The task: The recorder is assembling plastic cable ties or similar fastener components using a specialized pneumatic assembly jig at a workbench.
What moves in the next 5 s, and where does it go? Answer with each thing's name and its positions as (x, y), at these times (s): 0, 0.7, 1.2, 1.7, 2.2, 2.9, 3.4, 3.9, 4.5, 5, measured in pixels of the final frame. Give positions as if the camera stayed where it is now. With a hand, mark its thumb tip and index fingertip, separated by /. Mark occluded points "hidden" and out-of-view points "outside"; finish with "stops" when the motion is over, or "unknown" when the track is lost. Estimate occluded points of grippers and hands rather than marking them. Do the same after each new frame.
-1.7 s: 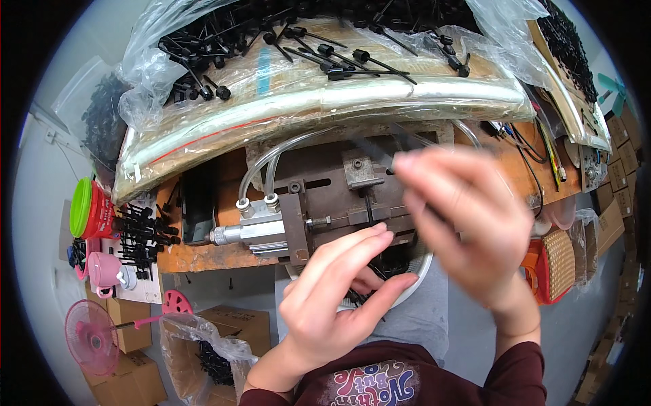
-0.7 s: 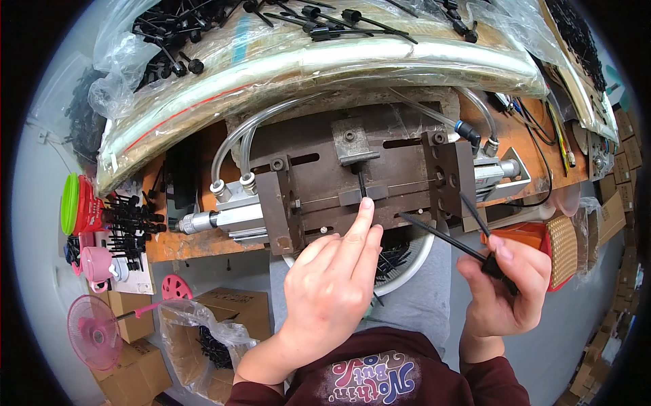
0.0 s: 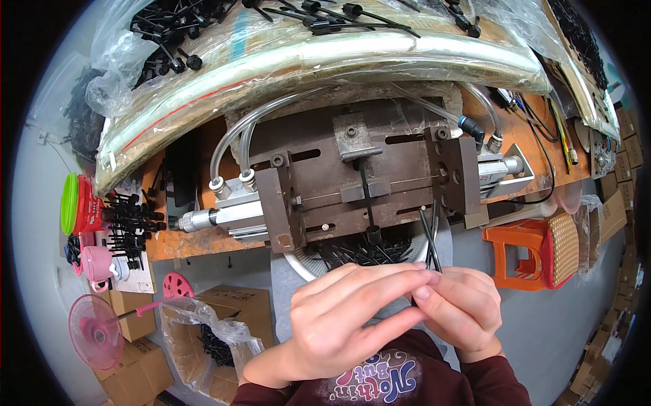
black plastic stem fastener: (430, 249) (365, 186) (364, 184) (369, 211) hidden hidden hidden hidden hidden hidden
black plastic stem fastener: (434, 239) (479, 229) (423, 228) (400, 217) (365, 186) (366, 182) hidden hidden hidden hidden
black plastic stem fastener: (378, 19) (378, 19) (378, 19) (378, 19) (378, 19) (378, 19) (378, 19) (364, 17) (392, 16) (368, 237)
black plastic stem fastener: (344, 27) (344, 27) (344, 27) (344, 27) (344, 27) (344, 27) (344, 27) (344, 27) (344, 27) (397, 158)
left hand: (417, 308)/(417, 268) (375, 251)/(374, 231) (373, 251)/(372, 233) (373, 280)/(373, 262) outside unknown
right hand: (409, 300)/(415, 284) (435, 278)/(499, 243) (410, 274)/(416, 257) (401, 271)/(406, 257) (378, 247)/(379, 238) (384, 248)/(382, 238) (366, 257)/(391, 227) (361, 24)/outside (396, 24)/(389, 9) (409, 222)/(402, 193)

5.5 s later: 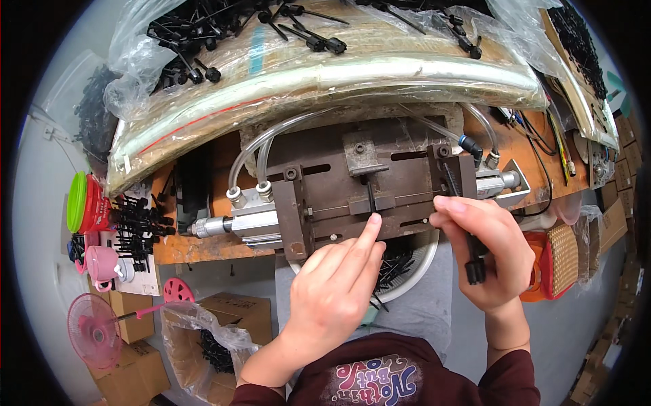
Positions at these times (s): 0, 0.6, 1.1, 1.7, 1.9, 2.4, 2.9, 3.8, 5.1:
black plastic stem fastener: (372, 201) (371, 197) (378, 227) hidden hidden hidden hidden hidden hidden
black plastic stem fastener: (463, 213) (452, 260) (401, 252) (371, 201) (370, 199) (370, 200) hidden hidden hidden
black plastic stem fastener: (472, 259) (465, 287) (461, 285) (457, 281) (467, 255) (422, 242) (381, 216) (372, 192) hidden
bunch of black plastic fasteners: (313, 39) (313, 39) (313, 39) (313, 39) (313, 39) (313, 39) (313, 39) (313, 39) (403, 9)
left hand: (372, 263)/(376, 245) (371, 263)/(376, 242) (402, 303)/(394, 278) (380, 262)/(381, 244) (380, 259)/(380, 241) (377, 260)/(377, 242) (386, 328)/(378, 299) (380, 322)/(380, 311) (369, 322)/(366, 312)
right hand: (447, 234)/(446, 203) (448, 256)/(438, 225) (404, 272)/(395, 232) (437, 275)/(443, 256) (430, 285)/(447, 257) (410, 292)/(421, 269) (395, 274)/(395, 256) (386, 258)/(385, 243) outside/(383, 1)

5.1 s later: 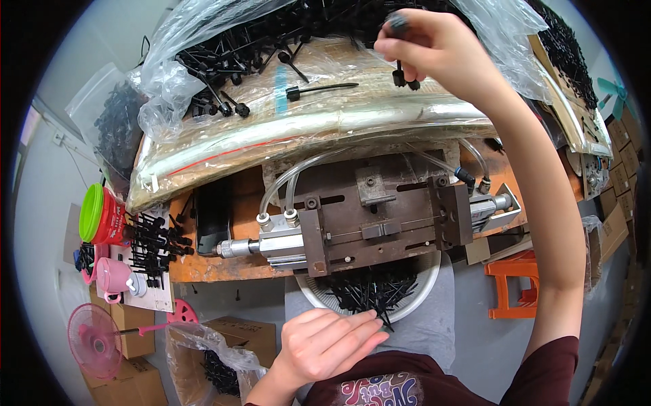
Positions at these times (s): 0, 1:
bunch of black plastic fasteners: (403, 56) (417, 272)
left hand: (379, 332)/(376, 323) (385, 334)/(392, 313)
right hand: (382, 50)/(386, 50) (425, 249)/(405, 261)

